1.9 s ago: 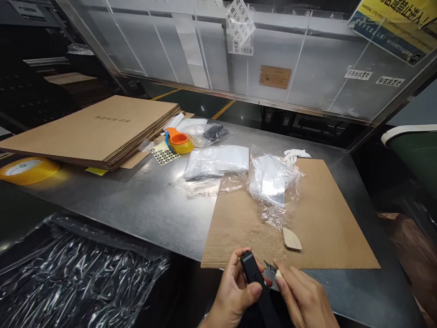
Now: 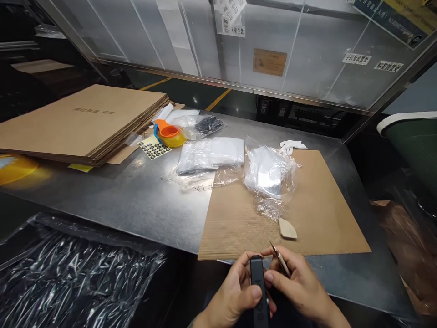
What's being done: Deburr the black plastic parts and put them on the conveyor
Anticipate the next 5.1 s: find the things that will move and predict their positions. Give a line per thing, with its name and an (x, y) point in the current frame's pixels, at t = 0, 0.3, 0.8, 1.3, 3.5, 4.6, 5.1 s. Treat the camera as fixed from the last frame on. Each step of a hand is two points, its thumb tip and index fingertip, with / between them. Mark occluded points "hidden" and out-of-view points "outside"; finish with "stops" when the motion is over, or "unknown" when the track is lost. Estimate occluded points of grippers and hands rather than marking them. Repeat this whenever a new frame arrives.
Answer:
black plastic shell: (259, 290) (260, 291) (262, 295) (262, 299) (256, 225) (263, 247) (259, 234)
metal utility knife: (281, 261) (283, 266) (284, 267) (285, 270) hidden (320, 231) (320, 231)
small clear plastic sleeve: hidden hidden hidden hidden hidden (264, 203) (236, 212)
left hand: (260, 292)/(264, 263) (261, 296)/(265, 267) (265, 301)/(267, 272) (261, 306)/(274, 271) (269, 225)/(273, 220) (261, 208)/(263, 196) (224, 219)/(228, 210)
right hand: (265, 273)/(260, 260) (265, 280)/(258, 266) (268, 277)/(268, 281) (266, 283)/(276, 288) (268, 190)/(271, 188) (269, 205)/(269, 211) (264, 237)/(265, 239)

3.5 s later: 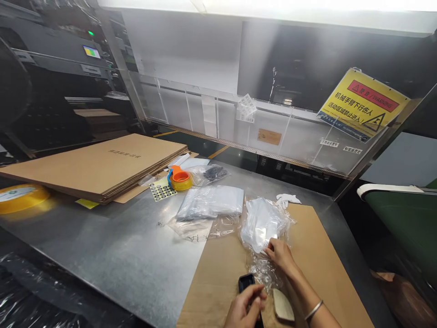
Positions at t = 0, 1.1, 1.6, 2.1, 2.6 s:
black plastic shell: (249, 293) (255, 327) (250, 311) outside outside
small clear plastic sleeve: hidden (258, 264) (228, 274) (234, 286) (223, 284)
left hand: (262, 296)/(267, 288) (256, 270)/(258, 255) (214, 282)/(220, 271) (225, 305)/(230, 301) (223, 313)/(229, 300)
right hand: (264, 247)/(266, 245) (263, 267)/(263, 275) (256, 315)/(257, 320) outside outside

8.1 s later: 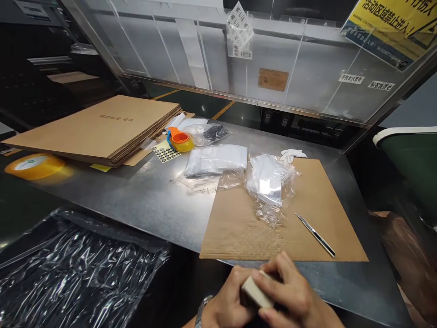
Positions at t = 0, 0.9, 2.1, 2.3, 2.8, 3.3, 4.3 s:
black plastic shell: (247, 299) (238, 262) (244, 287) (243, 276) (235, 269) (246, 276) (258, 291)
beige sanding sponge: (257, 292) (268, 288) (247, 288) (240, 304) (246, 297) (286, 237) (289, 236)
left hand: (265, 311)/(260, 309) (231, 233)/(247, 229) (238, 250)/(259, 250) (241, 242)/(253, 240) (231, 242)/(243, 243) (254, 264)/(250, 244) (262, 296)/(264, 285)
right hand: (265, 314)/(251, 276) (273, 299)/(266, 268) (246, 299)/(241, 278) (239, 321)/(233, 292) (253, 300)/(245, 294) (281, 245)/(280, 231) (271, 295)/(264, 285)

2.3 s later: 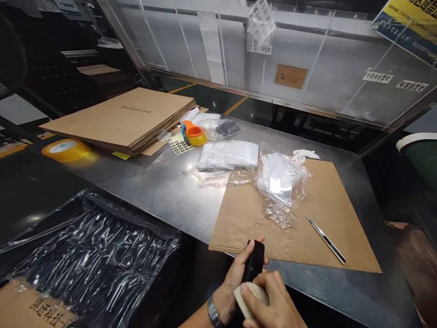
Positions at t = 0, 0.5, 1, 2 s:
black plastic shell: (251, 272) (243, 265) (255, 272) (268, 289)
beige sanding sponge: (250, 299) (255, 293) (295, 237) (299, 237)
left hand: (250, 238)/(261, 237) (240, 237)/(252, 240) (264, 262)/(260, 241) (272, 294)/(274, 283)
right hand: (249, 316)/(243, 286) (261, 297)/(254, 289) (291, 246)/(289, 231) (283, 294)/(275, 283)

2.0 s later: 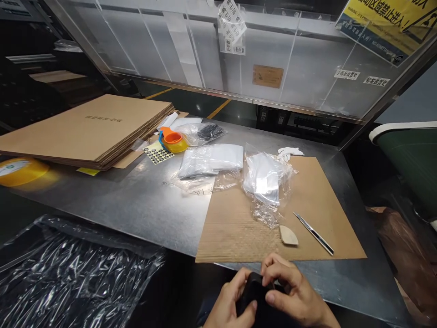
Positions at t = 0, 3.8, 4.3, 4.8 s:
black plastic shell: (255, 296) (190, 268) (190, 270) (204, 258)
metal utility knife: (314, 233) hidden hidden (245, 281)
left hand: (260, 300)/(262, 289) (155, 283)/(159, 247) (154, 281)/(153, 253) (174, 254)/(181, 230)

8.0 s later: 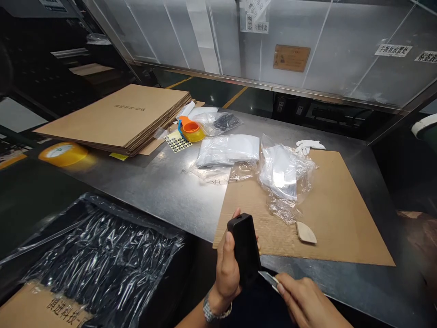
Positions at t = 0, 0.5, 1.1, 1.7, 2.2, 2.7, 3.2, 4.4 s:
black plastic shell: (244, 251) (261, 257) (271, 268) (273, 289) (263, 265) (266, 278) (262, 263) (266, 263)
metal utility knife: (273, 282) (281, 279) (272, 270) (288, 246) (284, 269) (302, 246) (278, 296) (275, 286)
left hand: (228, 230)/(234, 213) (255, 227)/(271, 245) (266, 239)/(279, 259) (269, 249)/(287, 277) (253, 236)/(257, 227) (261, 241)/(282, 266) (252, 233)/(271, 251) (258, 234)/(275, 253)
right hand: (278, 287)/(276, 304) (274, 283)/(283, 298) (268, 277)/(279, 285) (280, 244)/(294, 262) (270, 283)/(268, 266) (287, 230)/(287, 242) (265, 304)/(262, 310) (262, 292)/(273, 304)

